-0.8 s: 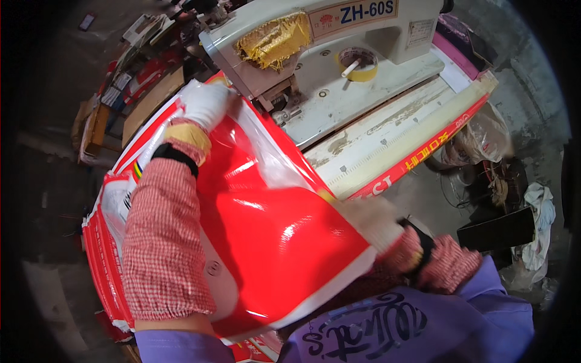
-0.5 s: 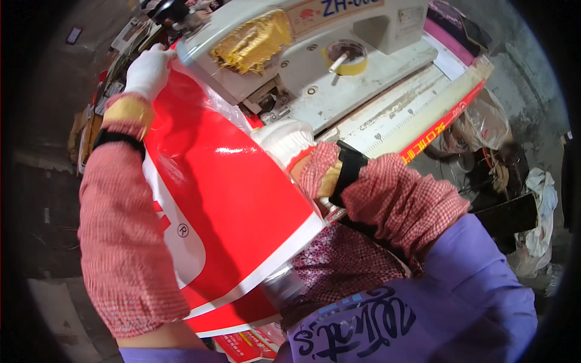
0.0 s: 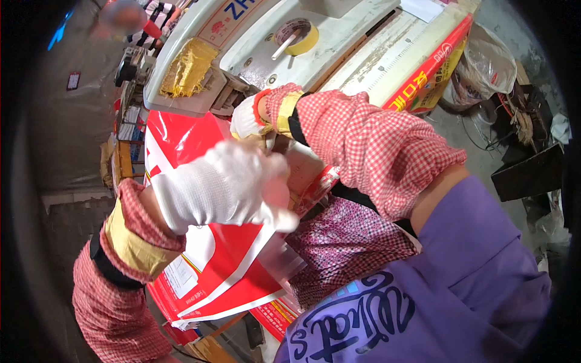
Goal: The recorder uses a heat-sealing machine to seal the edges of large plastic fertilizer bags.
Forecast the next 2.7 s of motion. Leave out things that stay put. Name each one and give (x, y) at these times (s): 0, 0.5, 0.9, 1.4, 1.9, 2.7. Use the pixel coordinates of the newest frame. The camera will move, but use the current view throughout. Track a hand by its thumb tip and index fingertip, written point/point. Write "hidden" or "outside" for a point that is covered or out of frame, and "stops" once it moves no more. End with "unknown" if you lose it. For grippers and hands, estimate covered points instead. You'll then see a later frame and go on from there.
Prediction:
red and white plastic bag with clear liner: (213, 222) (204, 223) (190, 209) (204, 210) (191, 195) (173, 210)
left hand: (282, 218)/(264, 187) (233, 209)/(230, 211) (236, 304)/(219, 300) (303, 290)/(297, 278) (303, 275)/(302, 268) (257, 289)/(257, 279)
right hand: (260, 143)/(255, 139) (262, 143)/(256, 139) (249, 143)/(251, 138) (242, 174)/(236, 166) (250, 152)/(255, 151) (256, 157)/(261, 155)

